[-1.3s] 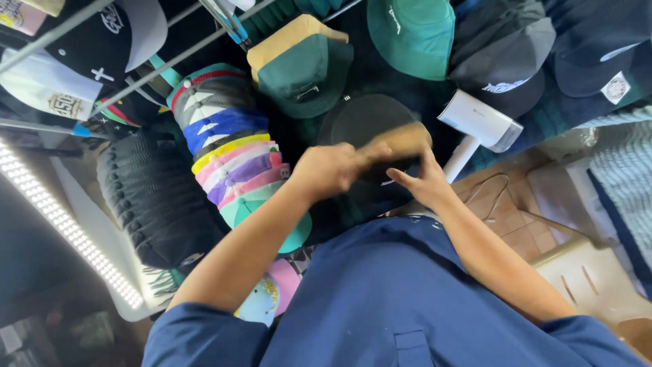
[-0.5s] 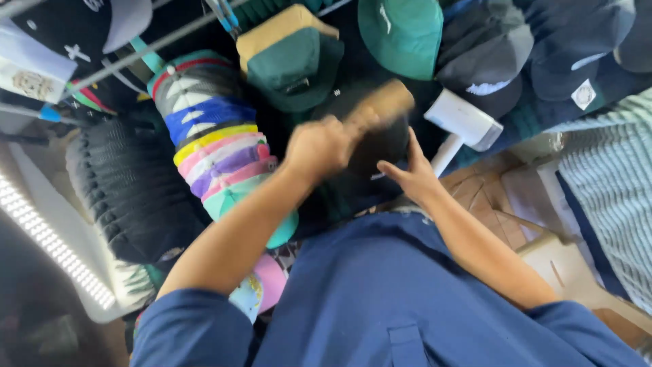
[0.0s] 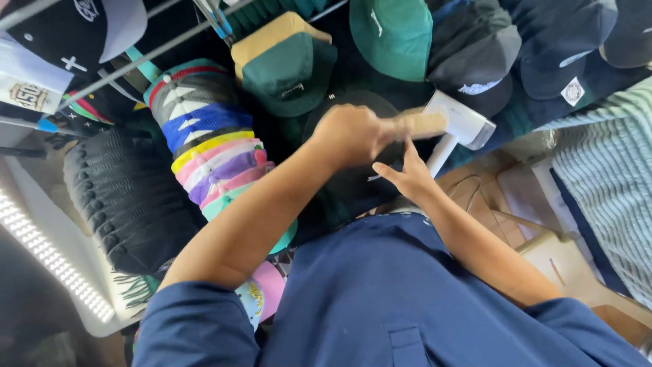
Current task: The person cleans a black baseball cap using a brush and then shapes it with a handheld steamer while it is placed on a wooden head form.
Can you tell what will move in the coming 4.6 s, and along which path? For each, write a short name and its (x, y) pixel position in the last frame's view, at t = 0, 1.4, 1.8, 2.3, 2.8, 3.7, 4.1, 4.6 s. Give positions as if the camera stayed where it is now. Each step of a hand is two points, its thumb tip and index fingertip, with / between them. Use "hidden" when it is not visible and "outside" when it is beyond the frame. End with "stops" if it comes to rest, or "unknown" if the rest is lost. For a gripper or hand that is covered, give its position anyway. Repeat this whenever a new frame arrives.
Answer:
wooden bristle brush: (416, 125) (313, 162) (320, 175) (334, 161) (347, 199) (343, 122) (377, 95) (319, 78)
left hand: (389, 138)/(376, 138) (326, 184)/(313, 173) (332, 188)/(318, 178) (364, 181)/(344, 176) (370, 207)/(348, 205) (371, 153)/(363, 149) (378, 135)/(374, 115) (318, 117)/(315, 108)
right hand: (373, 165)/(403, 128) (335, 113)/(323, 103) (335, 107)/(324, 99) (336, 107)/(324, 100) (337, 104)/(326, 97) (357, 83)/(343, 81) (371, 75)/(354, 78) (376, 81)/(362, 85)

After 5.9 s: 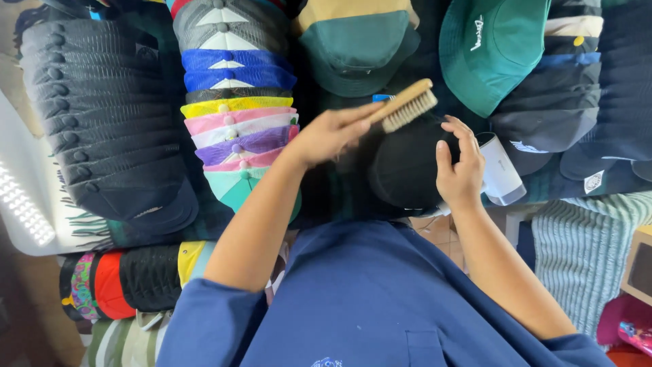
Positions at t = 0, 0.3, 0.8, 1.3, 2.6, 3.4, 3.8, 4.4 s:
wooden bristle brush: (405, 105) (374, 125) (338, 154) (387, 199) (443, 204) (508, 151) (507, 180) (451, 153)
left hand: (366, 126)/(378, 111) (351, 161)/(356, 140) (338, 182)/(329, 164) (406, 231)/(387, 220) (427, 233)/(420, 225) (515, 211)/(517, 197) (455, 166)/(464, 143) (448, 168)/(459, 144)
right hand: (443, 140)/(444, 125) (445, 140)/(444, 126) (405, 135)/(393, 119) (397, 129)/(386, 115) (459, 134)/(445, 117) (500, 171)/(508, 147) (504, 201)/(508, 183) (443, 180)/(456, 162)

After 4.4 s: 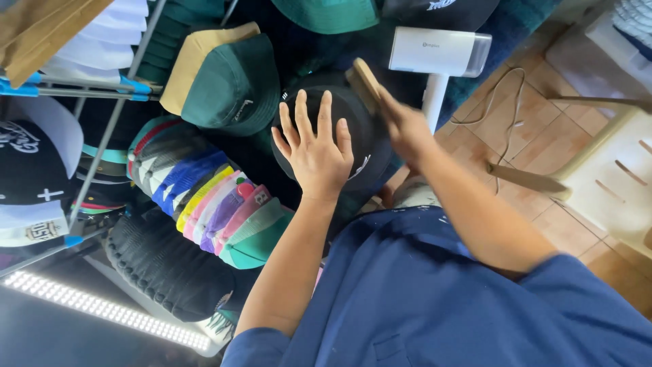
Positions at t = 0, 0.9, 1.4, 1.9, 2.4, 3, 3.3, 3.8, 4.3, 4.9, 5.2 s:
wooden bristle brush: (367, 87) (371, 95) (400, 114) (378, 63) (355, 99) (382, 104) (392, 145) (432, 133) (391, 96) (364, 68) (344, 69)
left hand: (340, 121)/(328, 94) (336, 121)/(322, 94) (334, 121)/(320, 95) (336, 122)/(321, 97) (336, 121)/(314, 95) (334, 127)/(315, 102) (337, 123)/(319, 98) (341, 124)/(328, 101) (348, 124)/(333, 96) (306, 132)/(286, 113) (296, 134)/(275, 118)
right hand: (385, 114)/(380, 88) (409, 124)/(392, 90) (431, 144)/(417, 113) (413, 91)/(401, 59) (393, 120)/(375, 90) (398, 132)/(393, 105) (402, 174)/(402, 146) (445, 163)/(447, 134) (409, 137)/(408, 102) (393, 82)/(373, 63) (369, 69)/(349, 64)

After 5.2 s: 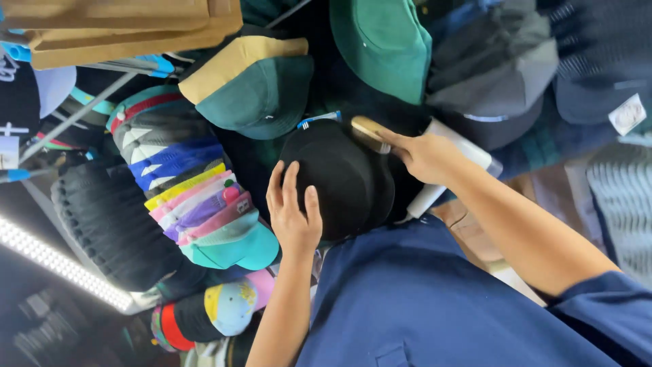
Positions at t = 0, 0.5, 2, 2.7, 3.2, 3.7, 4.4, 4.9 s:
wooden bristle brush: (373, 135) (322, 132) (338, 122) (323, 173) (375, 225) (385, 223) (382, 145) (340, 85)
left hand: (307, 188)/(294, 165) (303, 184)/(279, 169) (296, 188)/(274, 174) (294, 218)/(281, 192) (301, 215)/(283, 192) (349, 196)/(343, 165) (358, 191)/(342, 156) (356, 181)/(329, 153)
right hand: (395, 149)/(379, 131) (353, 130)/(328, 121) (369, 129)/(350, 116) (343, 204)/(347, 197) (381, 259)/(387, 241) (390, 255)/(392, 232) (403, 178)/(401, 150) (375, 100)/(355, 81)

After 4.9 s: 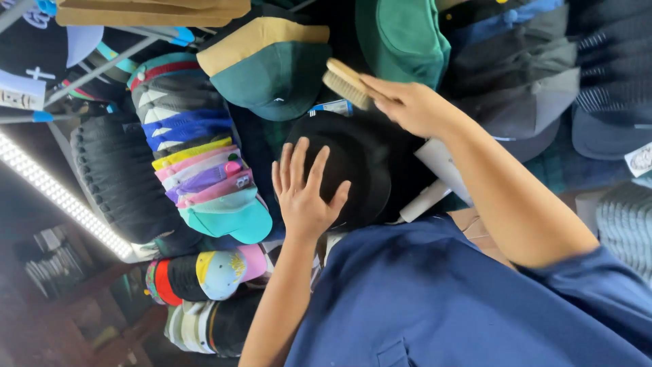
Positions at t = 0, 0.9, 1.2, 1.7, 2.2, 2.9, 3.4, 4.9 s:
wooden bristle brush: (349, 84) (324, 117) (399, 148) (323, 142) (341, 187) (387, 204) (316, 230) (289, 207)
left hand: (348, 180)/(326, 149) (365, 170)/(315, 136) (365, 170)/(317, 136) (291, 202)/(271, 188) (335, 237)/(320, 217) (339, 258)/(329, 237) (338, 273)/(315, 247) (308, 229)/(292, 220)
right hand: (381, 104)/(365, 81) (349, 116)/(329, 109) (433, 166)/(415, 143) (358, 162)/(342, 141) (374, 208)/(362, 190) (408, 231)/(399, 217) (360, 258)/(333, 225) (303, 160)/(288, 153)

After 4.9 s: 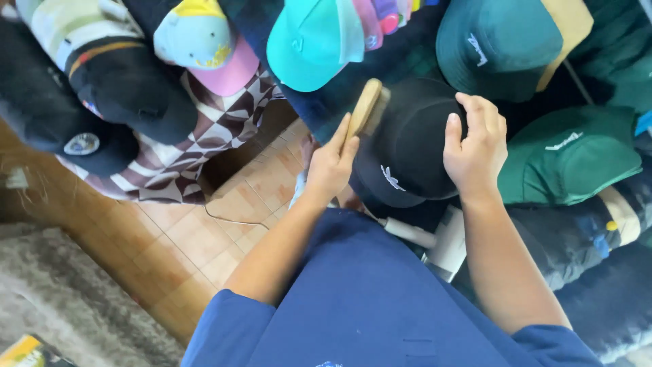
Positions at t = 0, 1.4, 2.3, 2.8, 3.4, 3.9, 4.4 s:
wooden bristle brush: (367, 109) (477, 146) (467, 76) (490, 72) (461, 81) (447, 65) (378, 87)
left hand: (354, 142)/(347, 116) (470, 136)/(472, 134) (428, 73)/(450, 63) (462, 72)/(454, 65) (444, 68)/(460, 75) (409, 70)/(428, 57) (358, 94)/(367, 84)
right hand: (455, 115)/(459, 97) (462, 170)/(517, 196) (472, 168)/(507, 156) (435, 189)/(460, 187) (429, 189)/(458, 188) (458, 92)/(478, 66) (465, 83)/(468, 61)

